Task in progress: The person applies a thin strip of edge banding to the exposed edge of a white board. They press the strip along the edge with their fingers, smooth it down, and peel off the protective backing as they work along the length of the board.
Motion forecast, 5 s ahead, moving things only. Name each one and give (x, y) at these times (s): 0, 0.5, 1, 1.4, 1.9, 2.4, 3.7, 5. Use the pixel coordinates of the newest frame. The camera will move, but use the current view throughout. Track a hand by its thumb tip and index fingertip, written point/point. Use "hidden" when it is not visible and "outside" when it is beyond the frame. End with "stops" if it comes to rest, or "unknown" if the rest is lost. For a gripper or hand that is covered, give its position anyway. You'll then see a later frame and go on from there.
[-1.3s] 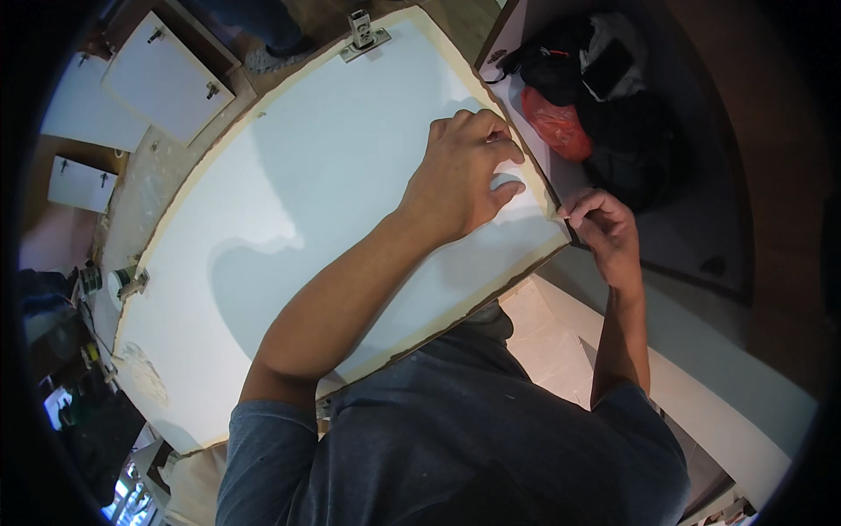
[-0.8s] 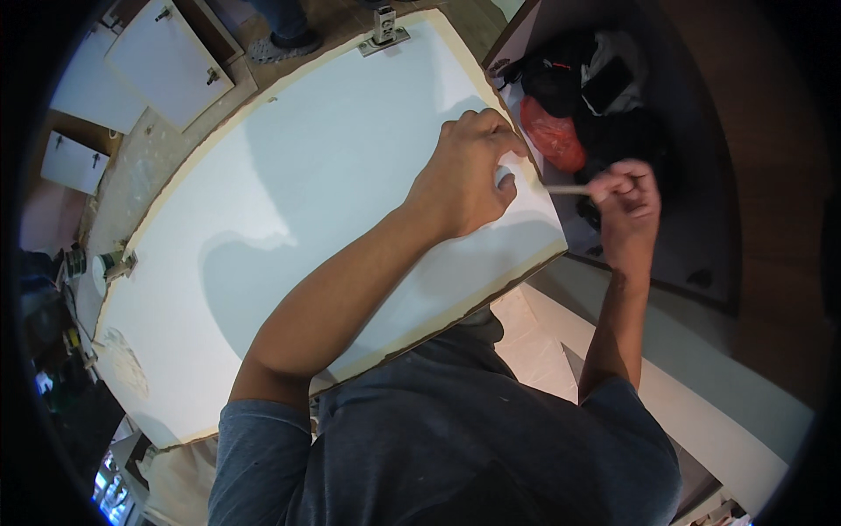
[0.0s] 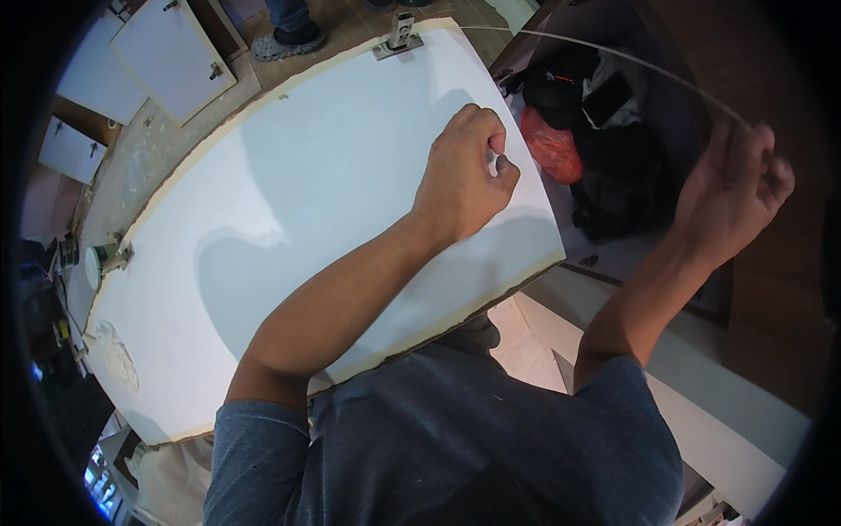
long cream tape strip: (615, 53) (569, 129) (524, 121) (530, 133) (513, 147) (513, 147) (511, 123) (631, 132)
left hand: (502, 165)/(491, 149) (480, 134)/(471, 128) outside outside (430, 11)/(418, 8) (423, 9)/(416, 8) (390, 2)/outside (488, 96)/(476, 54)
right hand: (751, 152)/(773, 170) (643, 255)/(661, 267) (577, 264)/(583, 267) (574, 265)/(579, 268) (564, 258)/(568, 260) (563, 255)/(567, 256) (562, 251)/(564, 252) (685, 208)/(706, 214)

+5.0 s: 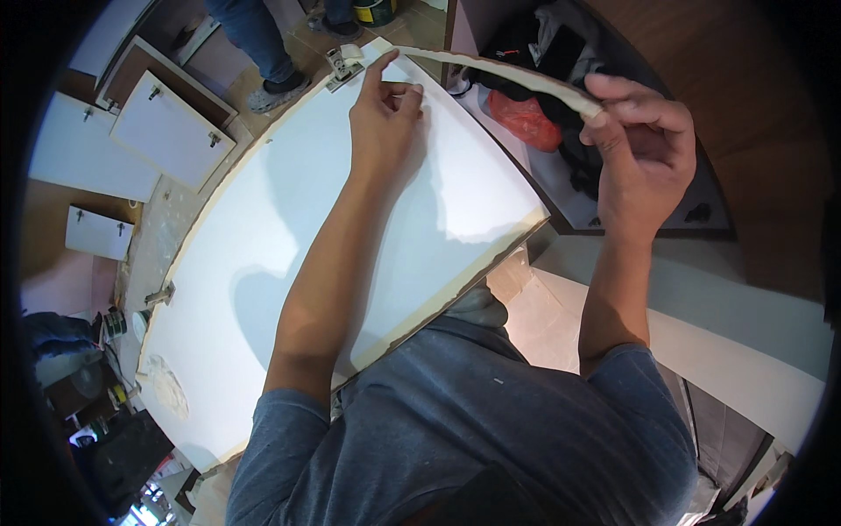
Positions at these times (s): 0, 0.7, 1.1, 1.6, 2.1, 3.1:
long cream tape strip: (501, 68) (478, 116) (478, 126) (466, 109) (492, 70) outside
left hand: (419, 94)/(399, 64) (539, 224)/(568, 212) (527, 241)/(546, 229) (362, 34)/(359, 10) (372, 55)/(380, 49) (400, 34)/(392, 33)
right hand: (596, 112)/(621, 106) (567, 221)/(571, 184) (565, 214)/(545, 221) (555, 207)/(548, 216) (615, 101)/(598, 123) outside

